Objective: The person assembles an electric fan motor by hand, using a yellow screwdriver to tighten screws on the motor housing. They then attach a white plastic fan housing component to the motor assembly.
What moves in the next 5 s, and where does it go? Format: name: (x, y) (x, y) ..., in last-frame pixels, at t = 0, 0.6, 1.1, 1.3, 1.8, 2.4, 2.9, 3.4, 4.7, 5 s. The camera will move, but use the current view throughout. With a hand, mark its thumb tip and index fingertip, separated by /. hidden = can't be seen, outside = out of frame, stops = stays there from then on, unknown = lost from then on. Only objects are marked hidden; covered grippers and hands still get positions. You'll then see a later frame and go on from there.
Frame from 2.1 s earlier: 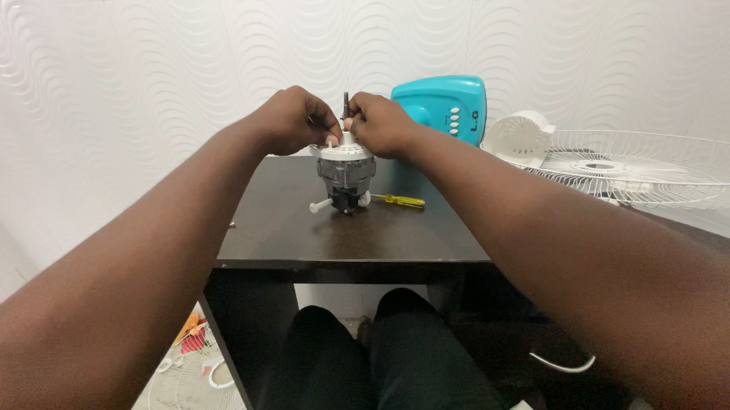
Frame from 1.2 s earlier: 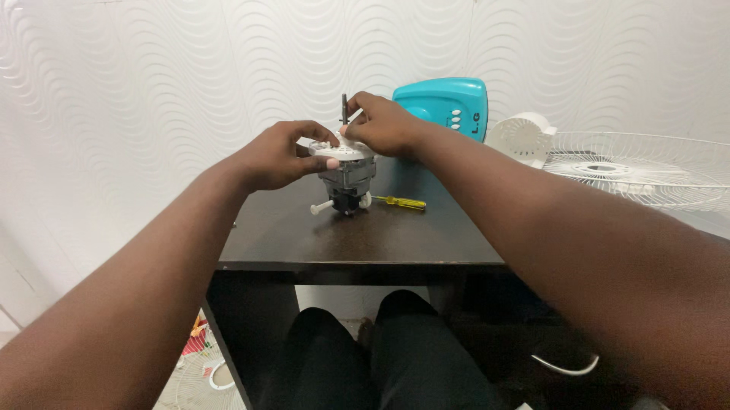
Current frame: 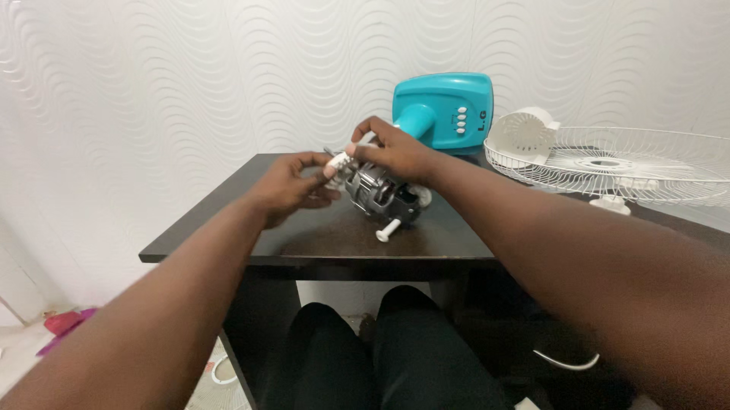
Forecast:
fan motor with white cover and teal base: (374, 189) (369, 180) (368, 177) (366, 178) (367, 177) (365, 175) (348, 172) stops
yellow screwdriver: hidden hidden hidden hidden hidden hidden hidden hidden (416, 91) (351, 83)
left hand: (333, 170)/(338, 171) (339, 150)/(346, 155) (345, 145)/(349, 154) (346, 148)/(350, 154) (345, 154)/(350, 158) (377, 185)/(349, 153) (347, 189)/(331, 148) (359, 189)/(325, 141) (362, 189)/(303, 146) (360, 187)/(303, 143)
right hand: (349, 151)/(353, 140) (373, 150)/(373, 145) (376, 159)/(379, 138) (379, 163)/(389, 126) (377, 162)/(386, 122) (378, 158)/(390, 124) (356, 171)/(369, 137) (359, 177)/(382, 133) (420, 72)/(425, 71) (341, 82)/(343, 70)

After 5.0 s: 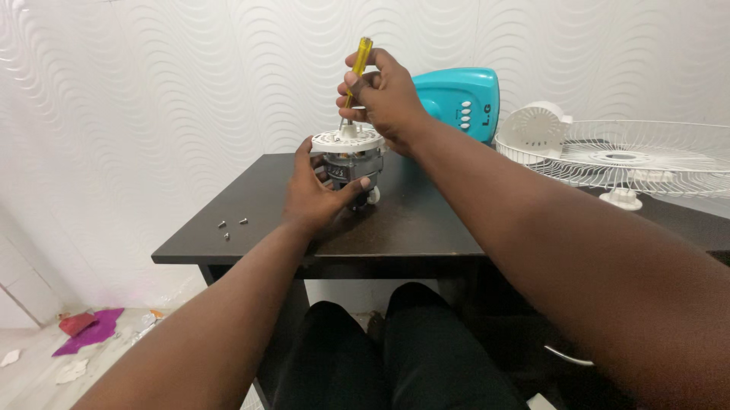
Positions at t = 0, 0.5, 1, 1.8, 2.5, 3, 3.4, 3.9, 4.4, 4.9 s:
yellow screwdriver: (356, 74) (347, 75) (340, 78) (343, 76) (336, 79) (332, 84) stops
right hand: (346, 73)/(347, 61) (342, 77)/(348, 56) (340, 81)/(340, 30) (345, 79)/(341, 31) (336, 83)/(331, 35) (318, 52)/(311, 28) (323, 52)/(321, 38) (331, 66)/(331, 45) (330, 68)/(325, 40) (326, 61)/(326, 43)

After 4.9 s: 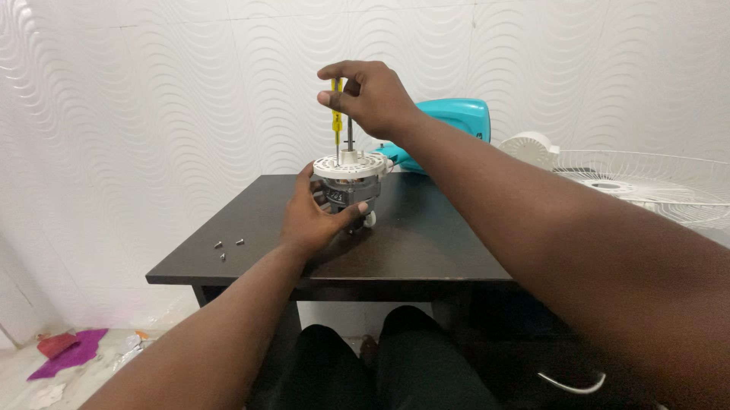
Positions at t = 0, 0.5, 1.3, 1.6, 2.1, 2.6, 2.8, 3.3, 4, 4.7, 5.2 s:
yellow screwdriver: (336, 116) (336, 115) (337, 118) (335, 118) (338, 115) (339, 113) (337, 112) (342, 111) (425, 141) (399, 187) (391, 182)
left hand: (363, 208)/(311, 164) (363, 207)/(312, 163) (363, 208)/(312, 164) (364, 208)/(313, 164) (365, 208)/(319, 163) (362, 207)/(316, 165) (363, 206)/(311, 166) (360, 205)/(308, 166) (355, 218)/(325, 173) (351, 220)/(326, 172) (338, 218)/(323, 160)
right hand: (328, 94)/(328, 77) (320, 93)/(316, 67) (329, 103)/(322, 69) (321, 105)/(315, 75) (327, 118)/(325, 83) (328, 117)/(337, 79) (327, 116)/(335, 103) (333, 116)/(334, 120) (403, 139)/(407, 148) (369, 195)/(384, 191) (358, 205)/(373, 185)

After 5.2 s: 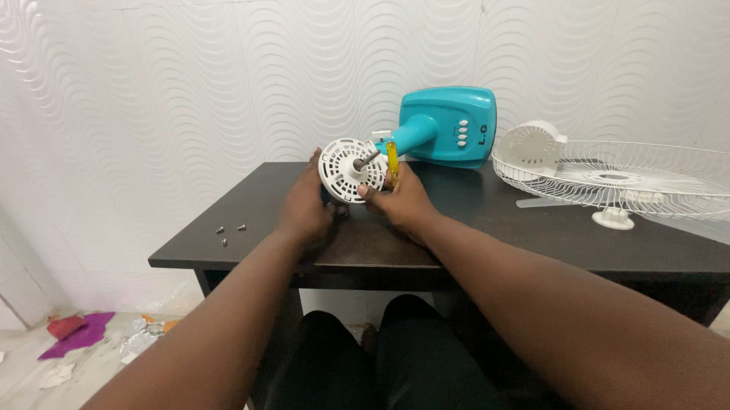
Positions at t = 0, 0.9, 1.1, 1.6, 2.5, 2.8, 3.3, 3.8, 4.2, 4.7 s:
fan motor with white cover and teal base: (350, 174) (342, 184) (343, 186) (345, 189) (351, 192) (353, 195) (357, 197) (352, 190) stops
left hand: (339, 202)/(324, 142) (265, 221)/(256, 222) (263, 219)/(260, 216) (284, 212)/(283, 206) (350, 170)/(356, 143) (361, 180)/(368, 147) (368, 180)/(374, 155) (342, 183)/(329, 152) (334, 181)/(327, 164) (346, 164)/(334, 198)
right hand: (360, 189)/(375, 169) (358, 196)/(370, 173) (359, 198)/(370, 176) (374, 195)/(390, 184) (365, 180)/(371, 179) (368, 179)/(365, 177) (371, 178)/(371, 182) (382, 180)/(379, 185) (384, 176)/(384, 183) (388, 178)/(385, 183)

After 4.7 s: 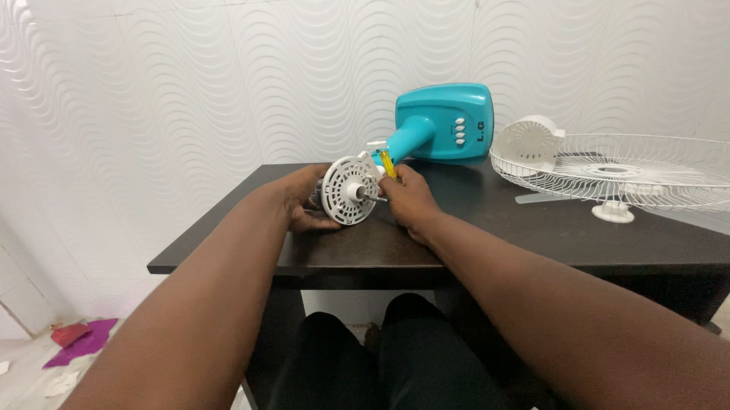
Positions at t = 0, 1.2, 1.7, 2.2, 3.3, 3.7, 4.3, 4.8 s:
yellow screwdriver: (390, 169) (392, 163) (399, 162) (398, 161) (356, 148) (356, 148) (389, 126) (413, 170)
left hand: (340, 163)/(329, 198) (328, 155)/(343, 194) (328, 159)/(343, 195) (329, 158)/(344, 192) (329, 161)/(349, 186) stops
right hand: (382, 176)/(380, 180) (382, 165)/(389, 165) (390, 168)/(396, 165) (387, 166)/(389, 169) (350, 165)/(355, 167) (349, 168)/(357, 168) (384, 132)/(376, 151) (399, 167)/(409, 165)

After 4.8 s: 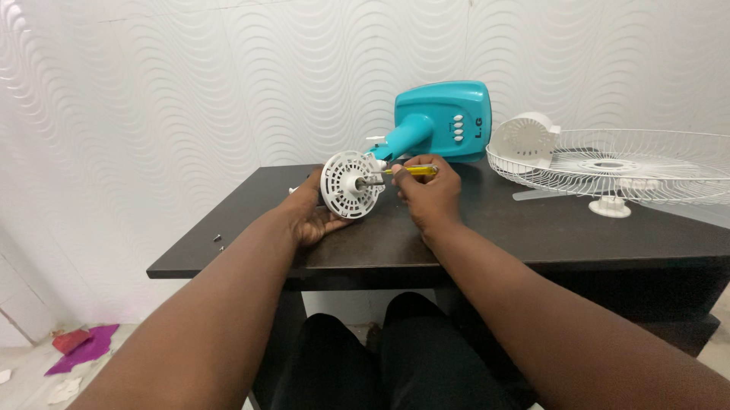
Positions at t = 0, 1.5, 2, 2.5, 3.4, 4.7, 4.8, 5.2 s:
yellow screwdriver: (408, 171) (374, 163) (367, 166) stops
right hand: (394, 168)/(404, 166) (370, 154)/(382, 161) (367, 153)/(388, 160) (367, 159)/(393, 166) (369, 156)/(389, 166) (364, 165)/(386, 169) (365, 164)/(392, 175) (367, 165)/(384, 170)

